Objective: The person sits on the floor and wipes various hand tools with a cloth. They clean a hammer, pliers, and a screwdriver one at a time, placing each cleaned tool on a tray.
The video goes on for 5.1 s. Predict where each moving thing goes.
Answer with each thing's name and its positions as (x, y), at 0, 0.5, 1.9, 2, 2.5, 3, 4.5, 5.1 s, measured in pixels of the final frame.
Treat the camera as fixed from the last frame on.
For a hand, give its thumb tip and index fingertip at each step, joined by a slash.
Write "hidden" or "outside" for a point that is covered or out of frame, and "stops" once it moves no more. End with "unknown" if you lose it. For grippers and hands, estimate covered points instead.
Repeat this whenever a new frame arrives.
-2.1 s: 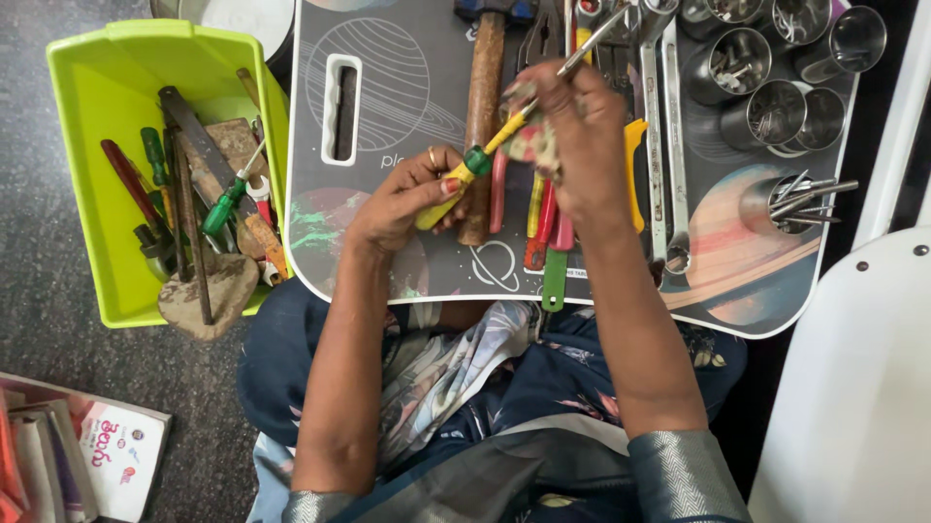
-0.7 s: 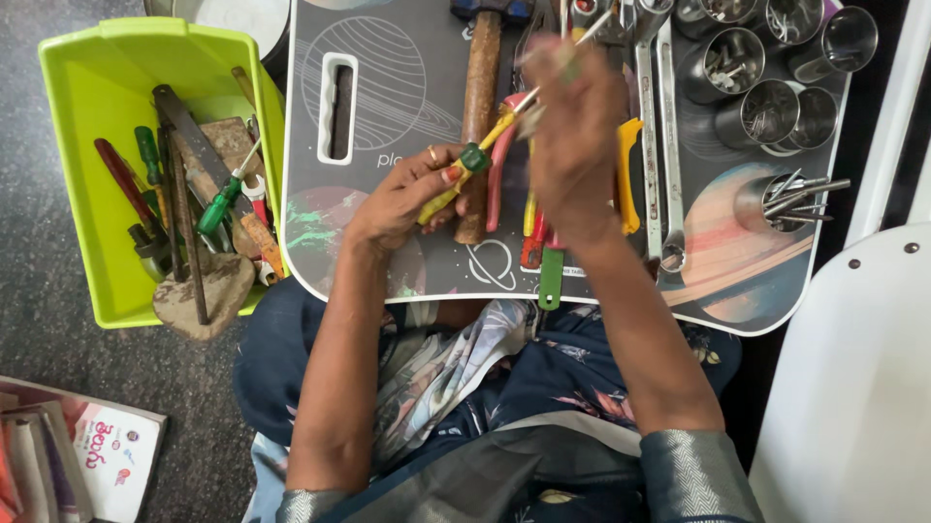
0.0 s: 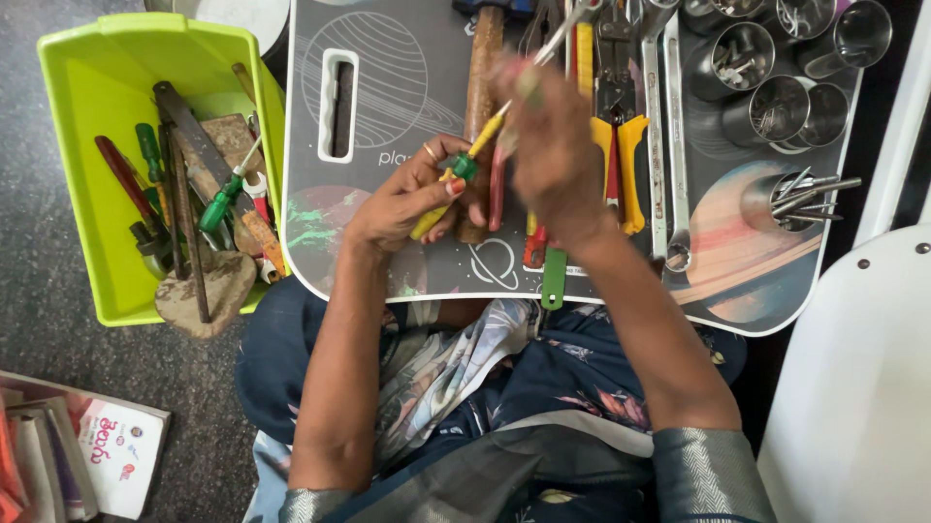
long screwdriver with yellow and green handle: (495, 123) (501, 132) (469, 78) (474, 84) (449, 74) (452, 75) (508, 124) (491, 107)
pink and green striped cloth: (519, 84) (590, 40) (585, 171) (556, 173) (545, 168) (546, 157) (523, 81) (483, 93)
left hand: (458, 182)/(473, 153) (458, 184)/(481, 159) (448, 165)/(464, 148) (453, 172)/(463, 146) (455, 172)/(455, 145) (451, 167)/(460, 143) (462, 190)/(492, 182) (447, 167)/(446, 137)
right hand: (508, 116)/(496, 71) (573, 82)/(577, 28) (570, 120)/(578, 142) (548, 138)/(562, 146) (534, 166)/(565, 148) (529, 154)/(565, 136) (535, 70)/(537, 43) (486, 91)/(488, 87)

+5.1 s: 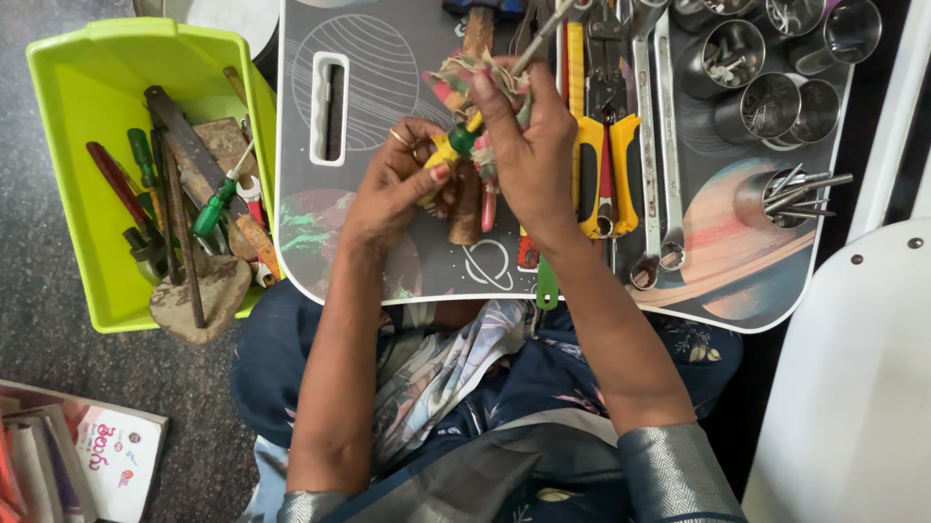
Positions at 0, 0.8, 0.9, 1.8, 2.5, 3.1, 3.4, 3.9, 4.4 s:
long screwdriver with yellow and green handle: (489, 105) (485, 90) (480, 105) (501, 108) (607, 127) (598, 154) (571, 158) (594, 148) (586, 128)
pink and green striped cloth: (480, 90) (467, 97) (481, 123) (496, 124) (755, 115) (653, 115) (601, 134) (598, 123) (579, 128)
left hand: (443, 166)/(443, 135) (429, 160)/(451, 151) (453, 178)/(454, 146) (452, 173)/(460, 140) (527, 190)/(536, 150) (534, 221)/(549, 188) (518, 243)/(529, 182) (547, 210)/(561, 186) (529, 201)/(554, 175)
right hand: (483, 88)/(486, 83) (455, 113)/(467, 98) (453, 114)/(474, 108) (487, 138)/(501, 110) (723, 121)/(777, 90) (656, 156)/(638, 97) (620, 152)/(603, 107) (597, 128)/(599, 94) (646, 135)/(587, 88)

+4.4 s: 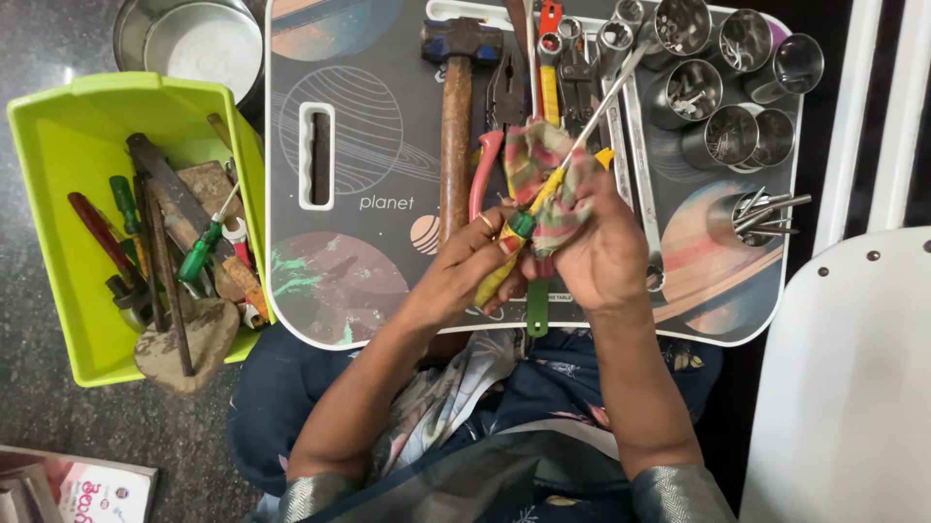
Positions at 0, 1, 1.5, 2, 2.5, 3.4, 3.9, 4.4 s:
long screwdriver with yellow and green handle: (556, 176) (553, 192) (565, 134) (449, 184) (428, 197) (421, 182) (439, 139) (533, 164)
pink and green striped cloth: (550, 182) (540, 197) (536, 184) (493, 209) (494, 240) (508, 232) (526, 229) (522, 210)
left hand: (508, 243)/(530, 218) (502, 237)/(529, 230) (509, 234)/(520, 228) (471, 229)/(459, 201) (453, 214)/(454, 212) (448, 200)/(455, 175) (490, 218)/(506, 184) (500, 249)/(512, 262)
right hand: (608, 188)/(554, 146) (560, 193)/(551, 165) (546, 196)/(552, 163) (496, 239)/(504, 188) (479, 269)/(481, 224) (473, 237)/(487, 224) (512, 215)/(522, 200) (500, 214)/(503, 188)

